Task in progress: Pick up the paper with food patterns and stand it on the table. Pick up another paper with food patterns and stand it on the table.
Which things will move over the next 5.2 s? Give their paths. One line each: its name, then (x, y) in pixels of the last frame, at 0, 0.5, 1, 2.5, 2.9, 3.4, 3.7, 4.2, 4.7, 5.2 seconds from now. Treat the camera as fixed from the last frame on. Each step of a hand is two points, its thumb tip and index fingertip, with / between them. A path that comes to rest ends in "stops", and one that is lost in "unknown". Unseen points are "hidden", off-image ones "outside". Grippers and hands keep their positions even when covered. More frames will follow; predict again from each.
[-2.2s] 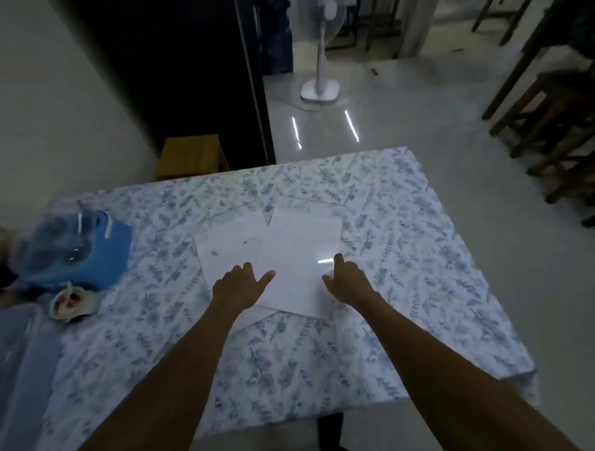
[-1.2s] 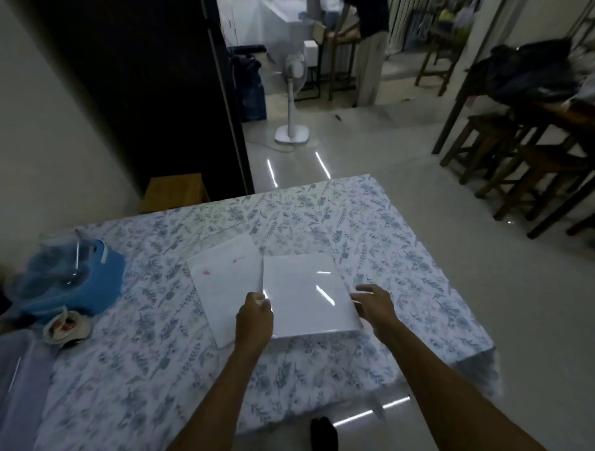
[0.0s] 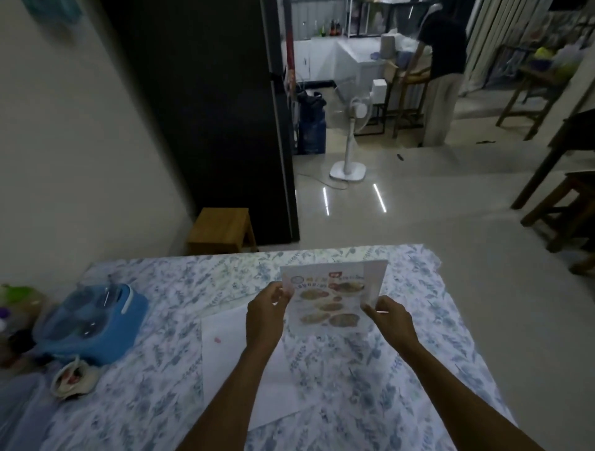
Thai food menu in clear stand: (331, 298) (331, 289) (329, 284) (326, 289) stops
Chinese food menu in clear stand: (244, 366) (244, 366) (244, 366) (244, 366) (233, 366) (213, 362) (199, 357) (206, 325) (213, 305) (215, 303)
left hand: (292, 288)/(291, 289) (298, 302)/(292, 300) (297, 297)/(292, 295) (197, 389)/(191, 402) (193, 391)/(190, 389) (176, 373)/(171, 369) (153, 344)/(153, 348) (159, 300)/(146, 297) (159, 291)/(155, 256) (164, 290)/(162, 252)
right hand: (362, 303)/(369, 309) (358, 301)/(364, 305) (357, 298)/(364, 301) (258, 399)/(282, 381) (244, 400)/(270, 388) (216, 393)/(239, 378) (205, 364)/(229, 352) (215, 295)/(231, 297) (240, 275)/(244, 257) (245, 277)/(245, 249)

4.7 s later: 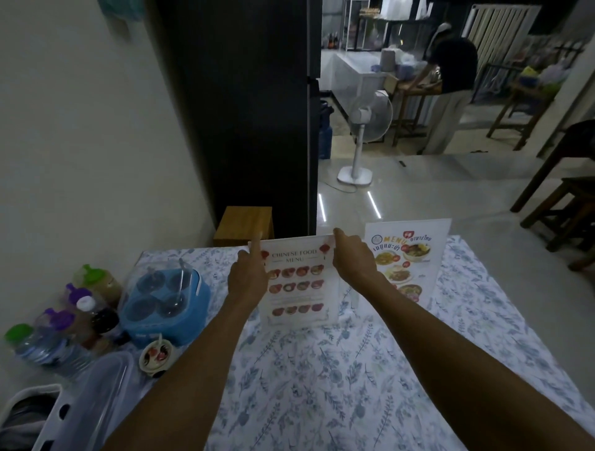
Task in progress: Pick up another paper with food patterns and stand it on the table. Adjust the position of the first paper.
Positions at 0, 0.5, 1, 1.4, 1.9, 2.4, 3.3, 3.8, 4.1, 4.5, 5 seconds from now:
Thai food menu in clear stand: (405, 265) (405, 265) (405, 265) (405, 265) (405, 265) (405, 265) (431, 241) (451, 211) (441, 210) stops
left hand: (264, 264)/(257, 233) (269, 263)/(265, 229) (286, 255)/(277, 226) (296, 260)/(289, 231) (355, 264)/(348, 240) (391, 274)/(355, 247) (418, 253)/(406, 246) (433, 224)/(422, 219) (424, 225)/(415, 224) (425, 225)/(417, 220) (430, 225)/(415, 221)
right hand: (337, 250)/(336, 235) (337, 254)/(333, 229) (337, 255)/(336, 224) (341, 259)/(339, 227) (379, 270)/(381, 234) (442, 284)/(455, 268) (458, 261)/(458, 259) (472, 228)/(473, 227) (463, 229)/(466, 227) (464, 228)/(466, 225) (462, 231)/(468, 232)

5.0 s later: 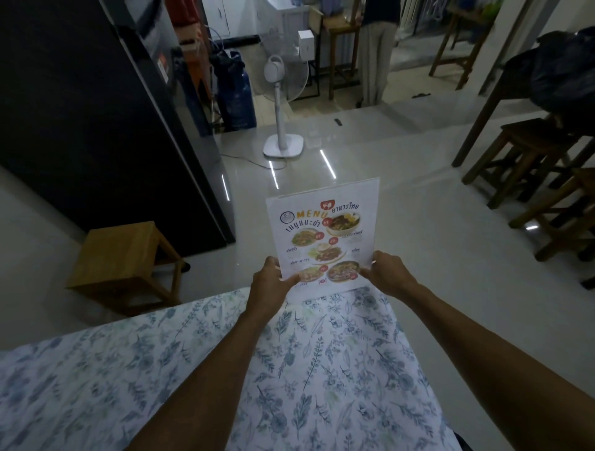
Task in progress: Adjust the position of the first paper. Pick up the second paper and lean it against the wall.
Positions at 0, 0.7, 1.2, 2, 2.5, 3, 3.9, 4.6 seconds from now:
left hand: (303, 274)/(284, 267) (259, 359)/(224, 329) outside outside outside outside outside outside
right hand: (356, 269)/(368, 263) (340, 346)/(356, 323) outside outside outside (49, 434)/(72, 410) outside outside

